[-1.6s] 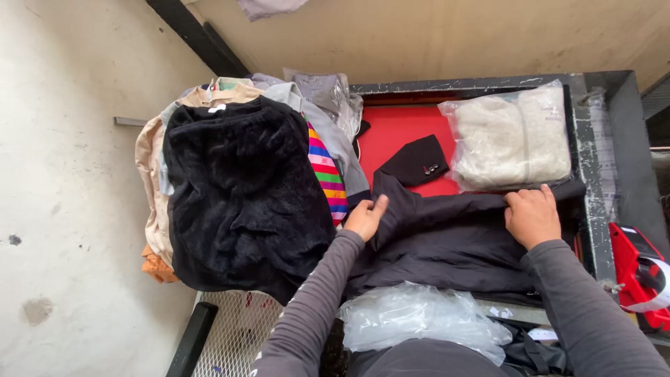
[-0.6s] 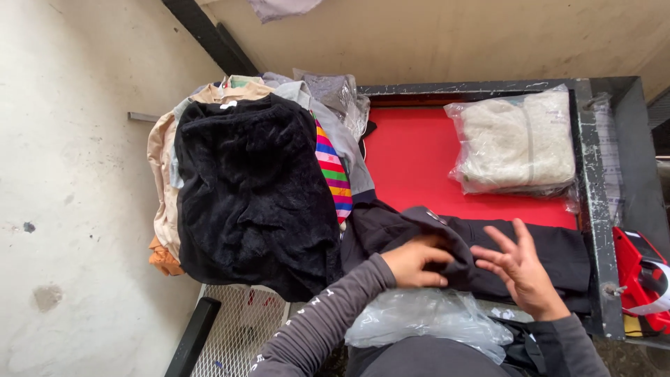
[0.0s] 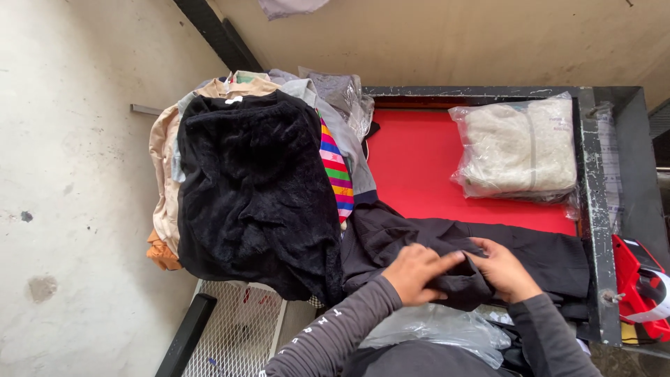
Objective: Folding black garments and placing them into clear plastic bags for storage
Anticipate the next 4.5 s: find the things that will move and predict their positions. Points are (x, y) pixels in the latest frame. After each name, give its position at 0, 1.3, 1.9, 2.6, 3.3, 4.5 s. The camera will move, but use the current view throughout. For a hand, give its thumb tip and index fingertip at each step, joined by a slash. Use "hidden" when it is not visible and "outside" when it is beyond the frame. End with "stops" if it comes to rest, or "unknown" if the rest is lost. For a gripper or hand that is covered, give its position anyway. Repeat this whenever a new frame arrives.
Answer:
black blazer: (461, 260) (462, 252) (482, 247) (434, 226) (456, 244) (503, 240)
left hand: (443, 298)/(460, 255) (398, 241)/(381, 218) (413, 218)/(414, 211) (408, 194)/(396, 183) (414, 188)/(412, 202) (410, 216)/(398, 212)
right hand: (461, 254)/(458, 243) (510, 258)/(556, 267) (570, 227)/(601, 220) (450, 276)/(444, 245) (492, 235)/(487, 216) (483, 251)/(503, 231)

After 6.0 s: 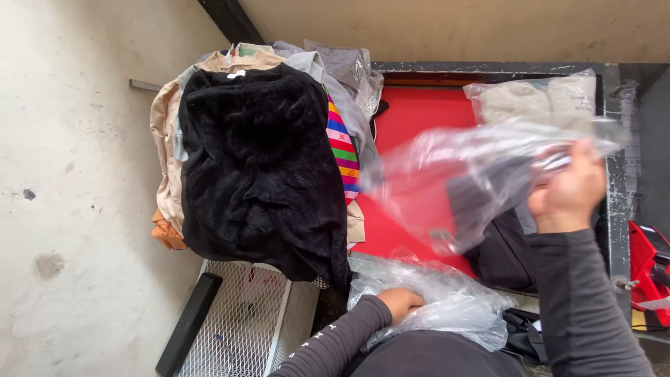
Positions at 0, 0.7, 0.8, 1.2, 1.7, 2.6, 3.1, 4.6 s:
black blazer: (508, 225) (508, 225) (508, 225) (508, 225) (508, 225) (522, 225) (564, 214) (559, 205)
clear plastic bag: (482, 178) (492, 196) (483, 192) (477, 207) (485, 207) (437, 196) (434, 197) (425, 201)
left hand: (422, 310)/(421, 313) (428, 216)/(423, 215) (429, 216)/(420, 205) (400, 209)/(390, 189) (413, 228)/(405, 214) (404, 252)/(400, 233) (391, 224)/(390, 220) (400, 229)/(405, 218)
right hand: (587, 140)/(562, 143) (435, 308)/(419, 285) (470, 262)/(460, 261) (549, 222)/(567, 211) (550, 236)/(566, 223) (506, 243)/(543, 232) (559, 221)/(563, 204) (485, 258)/(513, 223)

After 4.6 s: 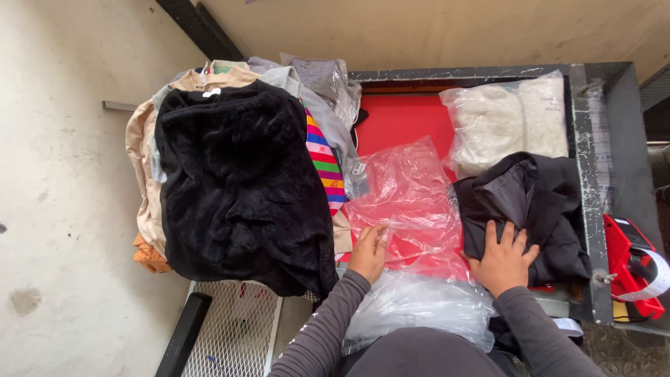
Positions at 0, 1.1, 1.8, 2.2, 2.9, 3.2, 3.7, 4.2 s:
black blazer: (521, 215) (474, 219) (515, 210) (507, 219) (449, 235) (427, 247) (434, 221) (422, 229)
clear plastic bag: (406, 207) (397, 199) (400, 202) (403, 195) (406, 180) (409, 178) stops
left hand: (383, 237)/(387, 225) (376, 223)/(369, 200) (377, 232)/(373, 205) (393, 223)/(389, 196) (400, 214)/(405, 194) (390, 207)/(390, 203) (397, 220)/(398, 214) (413, 253)/(389, 226)
right hand: (469, 259)/(492, 223) (440, 233)/(465, 218) (505, 245)/(514, 220) (476, 245)/(511, 209) (455, 265)/(465, 244) (435, 258)/(413, 242) (439, 239)/(444, 206) (437, 249)/(441, 212)

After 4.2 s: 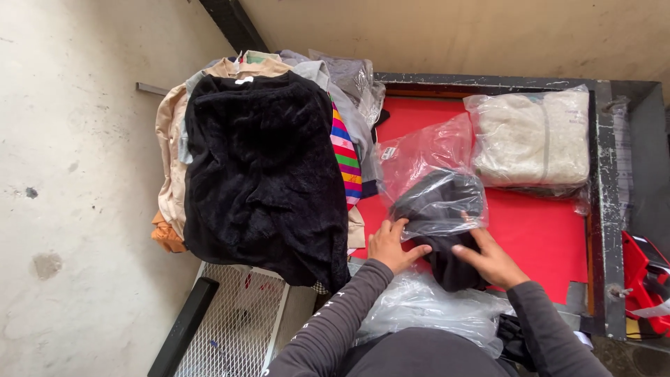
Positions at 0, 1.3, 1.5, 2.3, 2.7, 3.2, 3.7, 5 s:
black blazer: (442, 225) (438, 217) (438, 217) (441, 214) (441, 223) (438, 224) (442, 222) (451, 191)
clear plastic bag: (432, 178) (436, 186) (436, 191) (440, 199) (441, 208) (439, 211) (443, 212) (452, 194)
left hand: (429, 250)/(406, 223) (406, 248)/(402, 217) (399, 229)/(395, 225) (429, 273)/(396, 221) (413, 258)/(394, 240) (412, 260)/(395, 240) (403, 253)/(393, 243) (419, 272)/(420, 251)
right hand: (453, 248)/(459, 213) (467, 248)/(486, 229) (465, 246)/(488, 228) (507, 252)/(500, 222) (486, 267)/(479, 256) (481, 206)/(482, 186) (494, 232)/(502, 207) (478, 209)/(484, 188)

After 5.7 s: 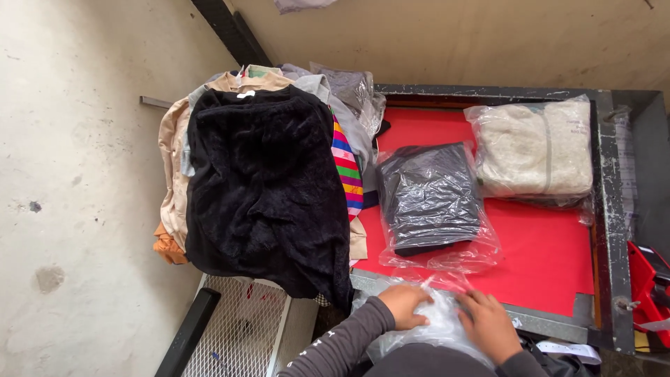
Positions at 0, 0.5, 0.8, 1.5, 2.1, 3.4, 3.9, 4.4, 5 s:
black blazer: (429, 197) (429, 197) (429, 197) (430, 197) (434, 207) (438, 214) stops
clear plastic bag: (432, 206) (432, 206) (432, 206) (432, 208) (434, 215) (437, 219) (439, 221) (438, 217) (439, 216)
pile of clear plastic bags: (440, 317) (443, 328) (427, 324) stops
left hand: (427, 323)/(431, 301) (431, 326)/(434, 323) (408, 263)/(385, 232) (401, 248)/(401, 222) (395, 259)/(402, 244) (393, 286)/(391, 285) (421, 297)/(429, 270) (414, 275)/(415, 268) (398, 263)/(402, 260)
right hand: (458, 312)/(456, 295) (463, 330)/(465, 341) (494, 278)/(508, 258) (476, 243)/(471, 220) (459, 261)/(469, 239) (493, 296)/(480, 281) (475, 280)/(469, 278) (471, 264)/(467, 261) (477, 265)/(478, 260)

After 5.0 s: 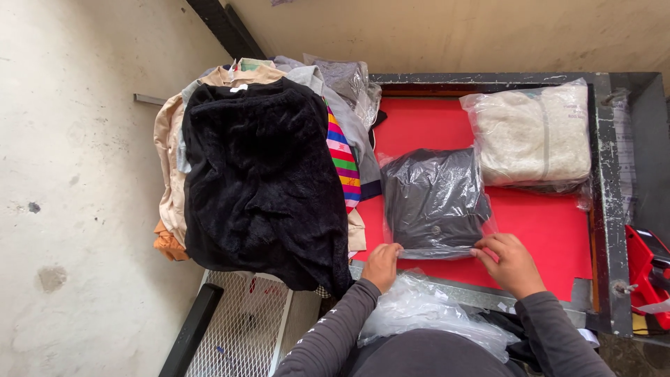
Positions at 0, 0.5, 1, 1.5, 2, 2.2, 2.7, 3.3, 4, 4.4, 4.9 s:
black blazer: (434, 203) (433, 202) (434, 203) (433, 203) (433, 201) (432, 203) (464, 213) (459, 225) (458, 225) (455, 209) (514, 167)
clear plastic bag: (435, 204) (434, 203) (434, 205) (433, 204) (432, 202) (432, 204) (465, 211) (457, 225) (456, 225) (453, 208) (514, 164)
left hand: (396, 252)/(400, 250) (394, 241)/(394, 243) (398, 238)/(394, 239) (393, 236)/(392, 237) (392, 234)/(391, 235) (391, 233)/(390, 234) (432, 253)/(430, 252) (408, 240)/(404, 264) (421, 255)/(403, 229) (408, 247)/(403, 219) (455, 210)/(451, 174)
right hand: (475, 252)/(475, 247) (493, 249)/(486, 243) (491, 250)/(490, 251) (499, 243)/(496, 236) (498, 246)/(505, 226) (461, 236)/(466, 239) (446, 255)/(450, 243) (411, 279)/(423, 257) (483, 250)/(491, 248) (475, 250)/(490, 242) (537, 214)/(564, 193)

